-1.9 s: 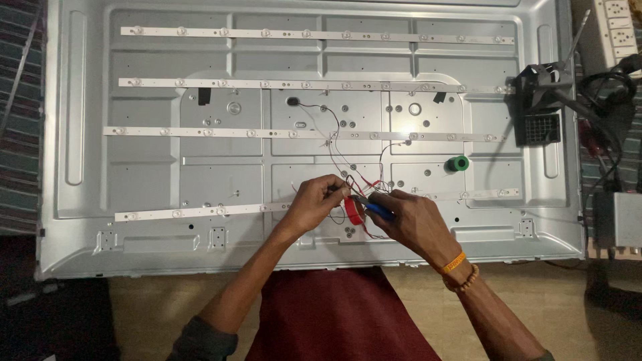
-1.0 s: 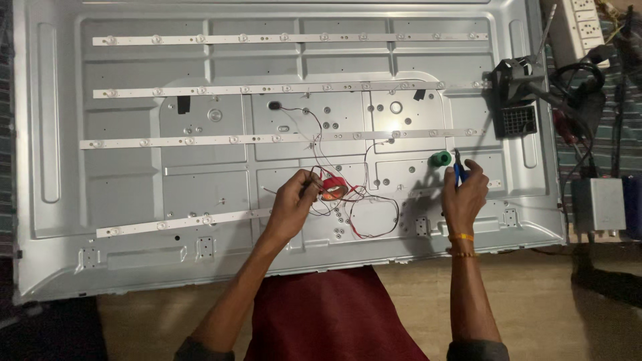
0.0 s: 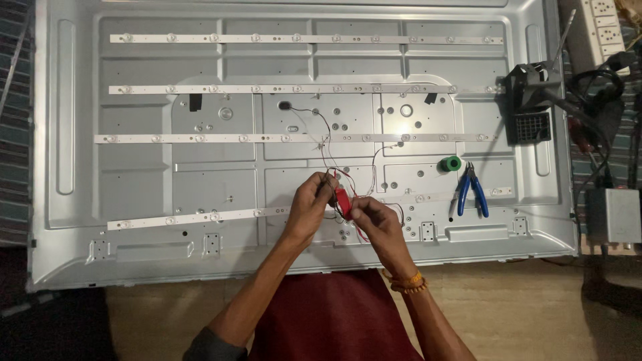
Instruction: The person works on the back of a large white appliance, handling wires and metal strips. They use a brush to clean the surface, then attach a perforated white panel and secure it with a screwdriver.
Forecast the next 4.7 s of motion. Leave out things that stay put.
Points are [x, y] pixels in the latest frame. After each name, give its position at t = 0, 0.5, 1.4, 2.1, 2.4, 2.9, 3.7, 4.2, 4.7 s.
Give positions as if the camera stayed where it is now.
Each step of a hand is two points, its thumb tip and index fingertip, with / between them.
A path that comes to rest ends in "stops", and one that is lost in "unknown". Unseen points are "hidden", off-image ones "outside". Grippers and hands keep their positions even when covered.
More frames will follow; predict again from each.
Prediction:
red tape roll: [343, 204] [354, 199] [439, 183] [634, 182] [578, 159] [593, 165] stops
blue-handled wire cutters: [470, 188] [470, 188] [470, 188] [470, 188] [470, 188] [470, 188] [493, 211] [600, 174] [602, 187]
small green spool: [450, 163] [450, 163] [450, 163] [450, 163] [450, 163] [450, 163] [502, 168] [639, 141] [635, 153]
red and black wire harness: [353, 196] [341, 196] [358, 196] [354, 186] [357, 188] [360, 194] [362, 195] [370, 197] [368, 202]
left hand: [335, 180]/[338, 188] [322, 169]/[326, 172] [331, 185]/[329, 177] [319, 193]/[319, 185] [335, 195]/[334, 188] [346, 202]/[347, 193] [338, 210]/[337, 201] [361, 215]/[359, 206] [367, 239]/[359, 217]
right hand: [353, 210]/[348, 211] [361, 211]/[359, 209] [441, 189]/[438, 188] outside [597, 144]/[599, 150] [447, 165]/[468, 145] [488, 174]/[506, 157] [623, 139]/outside [550, 249]/[539, 262]

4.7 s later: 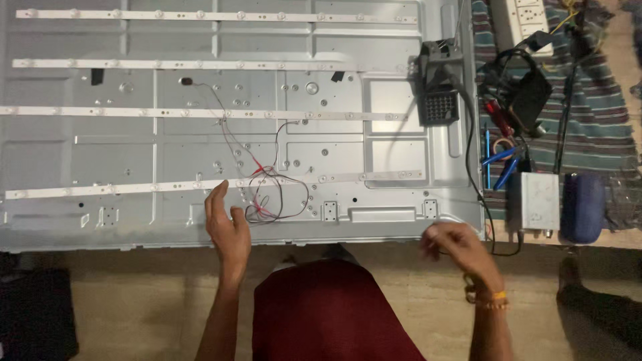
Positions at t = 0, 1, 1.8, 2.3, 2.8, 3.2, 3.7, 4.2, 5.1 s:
red and black wire harness: [263, 176] [263, 176] [263, 176] [263, 176] [263, 176] [263, 176] [263, 176] [242, 172] [284, 143]
wide brush with maroon handle: hidden [379, 271] [357, 293] [335, 223] [368, 249] [319, 215] [435, 238] [355, 162] [416, 162]
wooden tool drawer: hidden [339, 282] [339, 276] [344, 263] hidden hidden hidden hidden hidden
left hand: [233, 206]/[223, 183] [269, 318]/[270, 307] [284, 313]/[286, 295] [293, 221]/[299, 196] [280, 187]/[283, 170] [288, 183]/[291, 166] [289, 184]/[293, 167] [250, 222]/[248, 195] [279, 204]/[282, 186]
right hand: [429, 231]/[422, 244] [387, 271]/[393, 271] [375, 325]/[387, 291] [319, 235]/[326, 205] [361, 250]/[354, 244] [316, 220]/[321, 199] [415, 236]/[430, 224] [334, 164]/[352, 147] [404, 155]/[416, 149]

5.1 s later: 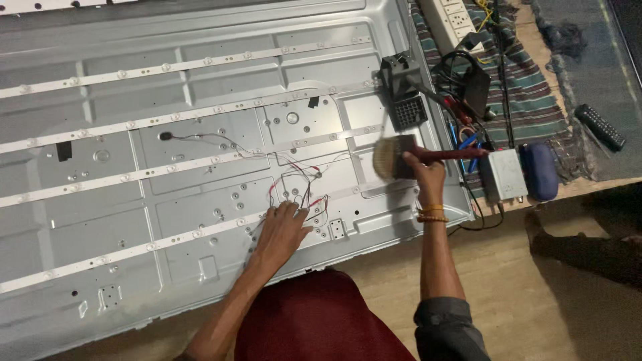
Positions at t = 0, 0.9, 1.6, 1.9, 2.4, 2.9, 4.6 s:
red and black wire harness: [299, 172] [270, 190] [268, 203] [261, 208] [198, 205] [175, 188] [247, 132]
wide brush with maroon handle: [416, 157] [400, 208] [182, 321] [268, 288] [225, 291] [190, 308] [126, 220]
left hand: [309, 231]/[306, 213] [242, 235]/[237, 225] [241, 219]/[241, 217] [216, 219]/[218, 218] [105, 126]/[120, 128] [55, 74]/[73, 70] [15, 51]/[69, 63]
right hand: [405, 154]/[412, 147] [394, 209]/[390, 201] [196, 316]/[179, 293] [252, 297]/[249, 274] [250, 284]/[234, 269] [199, 313]/[186, 285] [129, 231]/[106, 221]

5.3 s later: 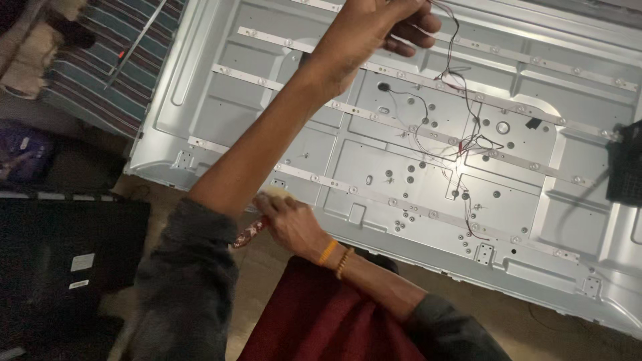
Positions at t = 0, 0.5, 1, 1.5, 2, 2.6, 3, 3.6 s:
red and black wire harness: [463, 125] [441, 115] [396, 140] [398, 188] stops
wide brush with maroon handle: [263, 218] [278, 150] [275, 128] [319, 163] [239, 136] [150, 98] [147, 101] [167, 87]
left hand: outside/[424, 20] outside/[417, 12] [329, 30]/[326, 43] [303, 118]/[301, 98] [137, 163]/[142, 158] [141, 161]/[149, 159] [134, 157]/[145, 158] [122, 130]/[139, 136]
right hand: [265, 218]/[262, 201] [251, 172]/[256, 165] [256, 147]/[261, 142] [302, 173]/[300, 153] [219, 144]/[223, 118] [147, 103]/[151, 76] [147, 98]/[139, 70] [168, 94]/[163, 87]

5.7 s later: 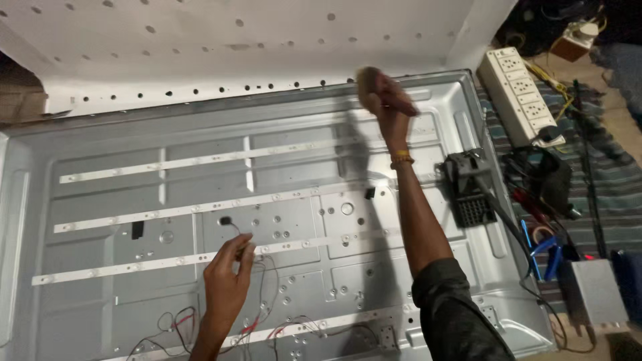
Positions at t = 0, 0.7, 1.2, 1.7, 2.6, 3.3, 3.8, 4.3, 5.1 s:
red and black wire harness: [246, 330] [246, 330] [246, 330] [246, 330] [246, 330] [226, 349] [239, 341] [235, 314] [281, 198]
wide brush with maroon handle: [381, 92] [418, 203] [452, 310] [433, 272] [573, 340] hidden hidden hidden hidden
left hand: [254, 250]/[251, 236] [314, 235]/[310, 226] [338, 262]/[334, 253] [277, 293]/[277, 281] [209, 350]/[213, 337] outside outside/[211, 358] [202, 342]/[197, 331] [196, 170]/[185, 156]
right hand: [373, 99]/[375, 84] [510, 2]/[512, 13] [468, 289]/[463, 258] [435, 288]/[443, 276] outside unknown

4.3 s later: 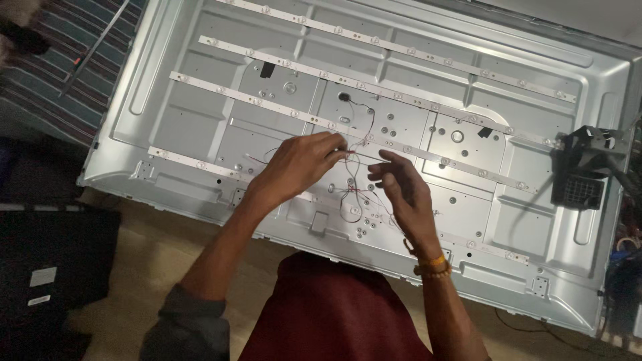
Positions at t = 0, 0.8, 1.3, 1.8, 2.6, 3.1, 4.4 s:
red and black wire harness: [351, 165] [447, 74] [413, 28] [499, 26] [514, 104] [504, 116] [510, 129]
left hand: [344, 156]/[340, 149] outside unknown
right hand: [383, 175]/[381, 152] [597, 147]/[582, 149] outside outside [547, 231]/[539, 227] [545, 241]/[538, 239] [640, 272]/outside

